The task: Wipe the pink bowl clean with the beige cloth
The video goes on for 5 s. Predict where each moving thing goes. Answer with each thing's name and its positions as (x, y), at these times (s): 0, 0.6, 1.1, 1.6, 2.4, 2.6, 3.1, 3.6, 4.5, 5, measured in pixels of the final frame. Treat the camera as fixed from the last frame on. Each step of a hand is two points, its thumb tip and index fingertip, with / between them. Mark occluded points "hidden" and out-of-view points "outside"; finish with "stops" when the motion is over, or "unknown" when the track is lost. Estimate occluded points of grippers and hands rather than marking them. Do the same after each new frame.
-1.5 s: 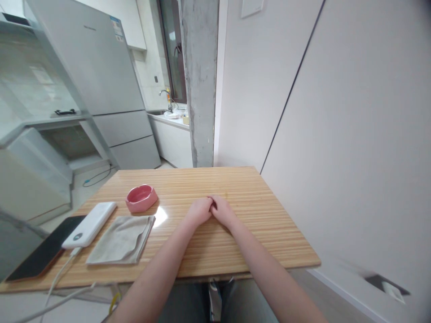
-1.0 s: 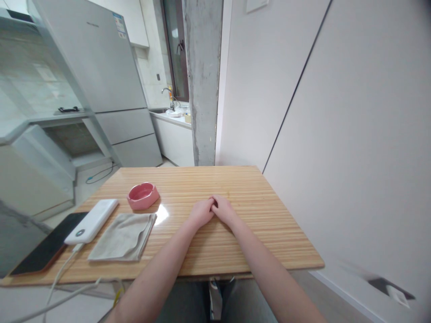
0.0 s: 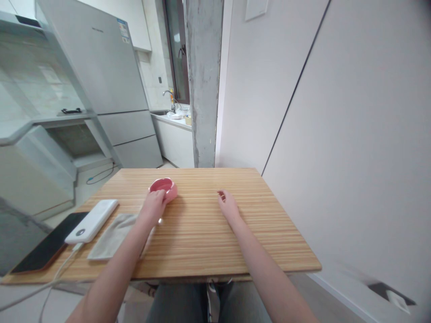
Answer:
pink bowl: (176, 200) (208, 202) (207, 205) (205, 203) (205, 202) (200, 188) (197, 188) (193, 186) (197, 186) (200, 185)
beige cloth: (117, 236) (117, 236) (130, 235) (181, 224) (211, 202) (208, 191) (206, 192) (202, 193) (209, 193) (210, 193)
right hand: (218, 196)/(215, 192) (216, 201)/(211, 192) (218, 192)/(214, 188) (206, 205)/(203, 193) (206, 218)/(206, 212) (203, 204)/(200, 201) (204, 202)/(202, 202) (199, 203)/(195, 202) (201, 201)/(199, 201) (202, 199)/(198, 198)

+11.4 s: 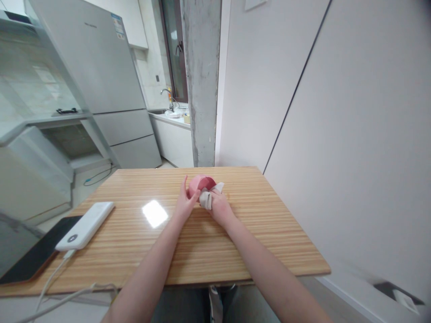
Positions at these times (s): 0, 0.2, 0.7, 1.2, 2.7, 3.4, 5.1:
beige cloth: hidden (206, 199) (207, 198) (207, 197) hidden (215, 188) (216, 187)
left hand: (200, 190)/(188, 177) (199, 190)/(189, 178) (198, 191)/(192, 180) (199, 191)/(190, 180) (196, 190)/(193, 183) (195, 183)/(203, 184) (195, 184)/(205, 185)

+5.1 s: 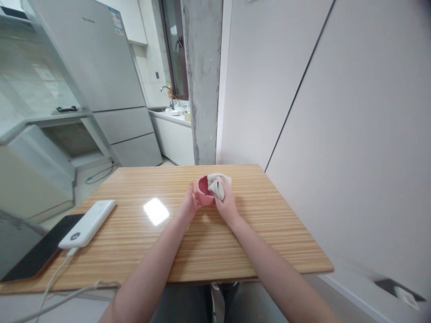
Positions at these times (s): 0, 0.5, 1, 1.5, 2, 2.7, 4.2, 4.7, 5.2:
pink bowl: (205, 191) (205, 191) (197, 186) (196, 185) (198, 190) (196, 186) hidden (201, 184) (205, 187)
beige cloth: (218, 185) (217, 183) (210, 185) (208, 184) (211, 185) (210, 186) (219, 186) (215, 191) hidden
right hand: (214, 194)/(212, 181) (215, 192)/(214, 178) (209, 197)/(203, 186) (208, 198)/(202, 184) (209, 197)/(204, 184) (207, 199)/(202, 191) (221, 185)/(216, 181) (215, 186)/(209, 186) unknown

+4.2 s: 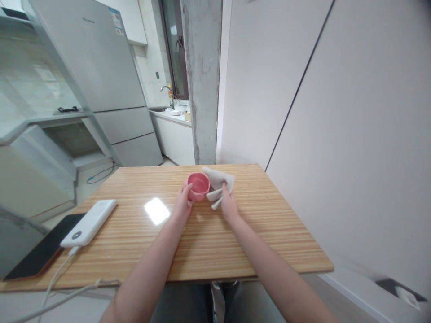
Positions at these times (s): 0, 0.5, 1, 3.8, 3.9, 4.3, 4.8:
pink bowl: hidden (201, 184) (205, 186) (210, 192) (208, 193) (201, 185) (199, 189)
beige cloth: (219, 186) (215, 191) hidden (224, 182) (222, 182) (213, 201) (212, 201)
right hand: (221, 185)/(216, 181) (215, 185)/(209, 186) unknown

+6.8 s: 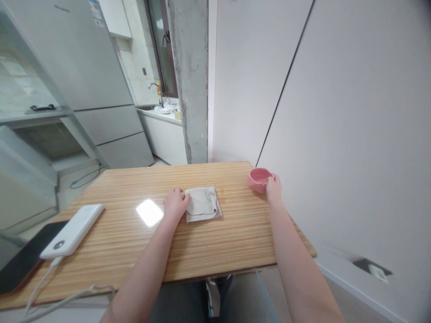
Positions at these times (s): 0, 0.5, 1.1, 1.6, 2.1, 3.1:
left hand: (188, 195)/(183, 194) (193, 196)/(191, 197) (208, 216)/(208, 205) (210, 212)/(206, 206) (203, 203)/(204, 194) (175, 193)/(174, 196)
right hand: (269, 179)/(267, 175) (266, 182)/(262, 180) (221, 197)/(222, 199) (210, 212)/(216, 209) (216, 205)/(216, 204) (231, 195)/(233, 195)

